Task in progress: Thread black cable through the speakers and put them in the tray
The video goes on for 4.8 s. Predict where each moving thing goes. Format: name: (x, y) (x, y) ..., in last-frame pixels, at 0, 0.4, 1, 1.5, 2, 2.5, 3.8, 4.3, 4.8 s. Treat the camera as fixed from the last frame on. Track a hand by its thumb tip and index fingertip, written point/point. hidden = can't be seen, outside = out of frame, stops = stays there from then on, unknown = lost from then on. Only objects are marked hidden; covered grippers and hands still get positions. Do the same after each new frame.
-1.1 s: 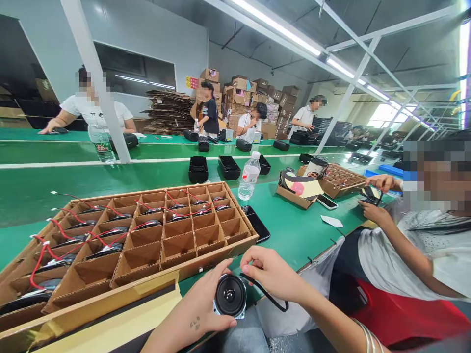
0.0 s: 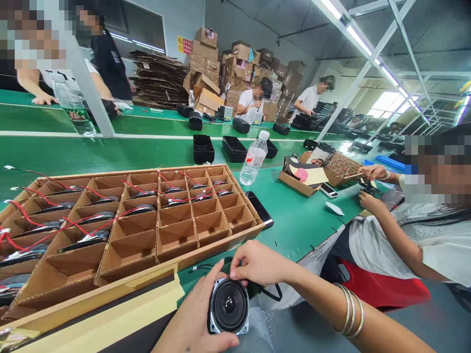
round black speaker with metal frame: (229, 305) (229, 305) (222, 295) (221, 296) (219, 296) (223, 291) (217, 294) stops
flat black cable strip: (271, 294) (271, 296) (261, 266) (270, 283) (268, 319) (270, 319) (261, 282) (262, 315) (245, 326)
left hand: (227, 335)/(222, 263) (227, 335)/(219, 262) (220, 314)/(219, 269) (220, 317)/(223, 271) (213, 312)/(229, 273) (222, 304)/(229, 264) (209, 312)/(221, 270) (212, 310)/(229, 273) (213, 304)/(232, 274)
right hand: (234, 277)/(231, 285) (234, 278)/(232, 285) (304, 266)/(294, 268) (312, 295)/(321, 304) unknown

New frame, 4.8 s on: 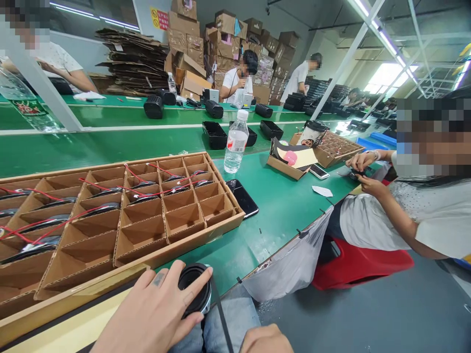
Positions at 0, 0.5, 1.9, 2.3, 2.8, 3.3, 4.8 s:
flat black cable strip: (223, 319) (220, 259) (225, 274) (227, 290) (219, 318) (216, 260) (219, 270)
left hand: (190, 300)/(211, 268) (158, 321)/(197, 263) (178, 328)/(197, 271) (175, 326)/(200, 271) (178, 322)/(210, 276) (195, 318)/(194, 255) (190, 326)/(198, 272)

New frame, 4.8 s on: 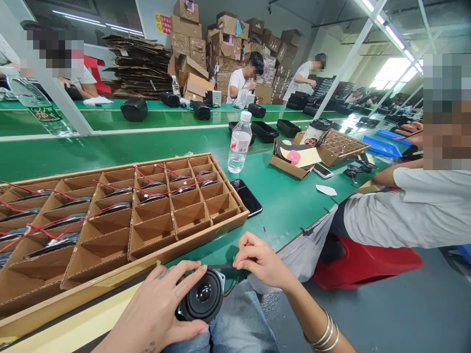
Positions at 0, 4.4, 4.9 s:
round black speaker with metal frame: (202, 293) (128, 158) (128, 158)
round black speaker with metal frame: (37, 194) (42, 199) (60, 273)
left hand: (198, 319)/(204, 268) (11, 183)/outside outside/(51, 239)
right hand: (234, 264)/(233, 269) outside unknown

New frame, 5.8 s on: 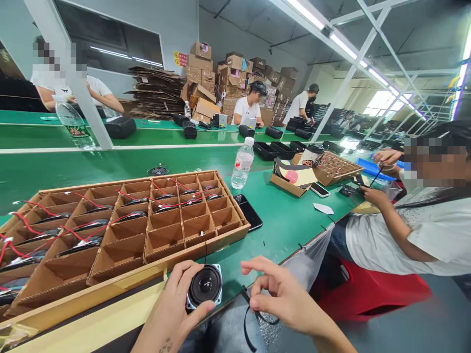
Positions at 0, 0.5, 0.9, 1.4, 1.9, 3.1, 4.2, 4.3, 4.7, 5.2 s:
round black speaker with metal frame: (205, 286) (210, 299) (211, 298) (211, 300) (211, 298) (210, 297) (211, 295) (210, 293) (207, 294) (209, 297)
flat black cable strip: (247, 319) (239, 299) (233, 308) (231, 310) (234, 302) (255, 289) (240, 329) (245, 323) (248, 280) (245, 263)
left hand: (207, 294)/(202, 267) (213, 330)/(217, 275) (211, 330)/(211, 267) (211, 331)/(210, 268) (211, 329)/(212, 266) (207, 316)/(215, 274) (207, 309)/(220, 280) (212, 302)/(212, 271) (194, 337)/(212, 273) (206, 335)/(209, 277)
right hand: (247, 305)/(239, 276) (222, 276)/(220, 279) (218, 273)/(213, 278) (216, 274)/(213, 279) (217, 275)/(216, 278) (300, 307)/(295, 313) unknown

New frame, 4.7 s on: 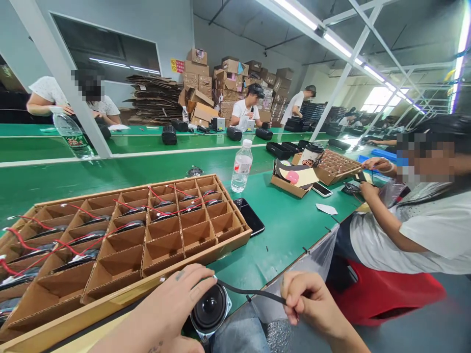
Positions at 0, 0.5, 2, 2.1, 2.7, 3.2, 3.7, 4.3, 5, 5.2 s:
flat black cable strip: (252, 291) (248, 272) (237, 337) (244, 333) (240, 275) (236, 284) (242, 305) (236, 331) (233, 276) (231, 277)
left hand: outside/(214, 283) (209, 352)/(211, 287) (218, 336)/(232, 297) (218, 321)/(227, 281) (186, 327)/(212, 282) (196, 344)/(209, 287) (203, 345)/(216, 287) (207, 337)/(229, 298) (203, 334)/(217, 281) (206, 341)/(216, 283)
right hand: (297, 310)/(291, 308) (286, 259)/(282, 260) unknown

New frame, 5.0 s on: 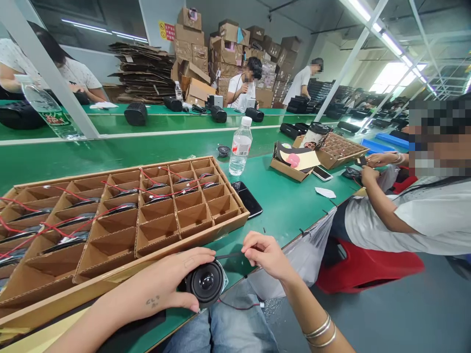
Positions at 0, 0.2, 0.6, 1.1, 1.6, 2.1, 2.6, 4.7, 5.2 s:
round black speaker with metal frame: (206, 280) (210, 283) (210, 284) (211, 285) (213, 287) (216, 288) (217, 287) (133, 166) (133, 166)
flat black cable strip: (229, 256) (228, 257) (228, 261) (229, 266) (230, 272) (231, 281) hidden hidden hidden
left hand: (200, 307)/(213, 261) (204, 312)/(212, 261) (200, 312)/(212, 260) (202, 308)/(216, 261) (211, 310)/(221, 266) (215, 303)/(225, 267) (213, 305)/(228, 271) (36, 204)/(8, 216) (14, 194)/(11, 205)
right hand: (243, 251)/(242, 255) (241, 253)/(243, 255) (241, 261)/(241, 266) (241, 269)/(239, 274) (240, 275)/(237, 281) (236, 284)/(232, 288) (238, 314)/(227, 290) unknown

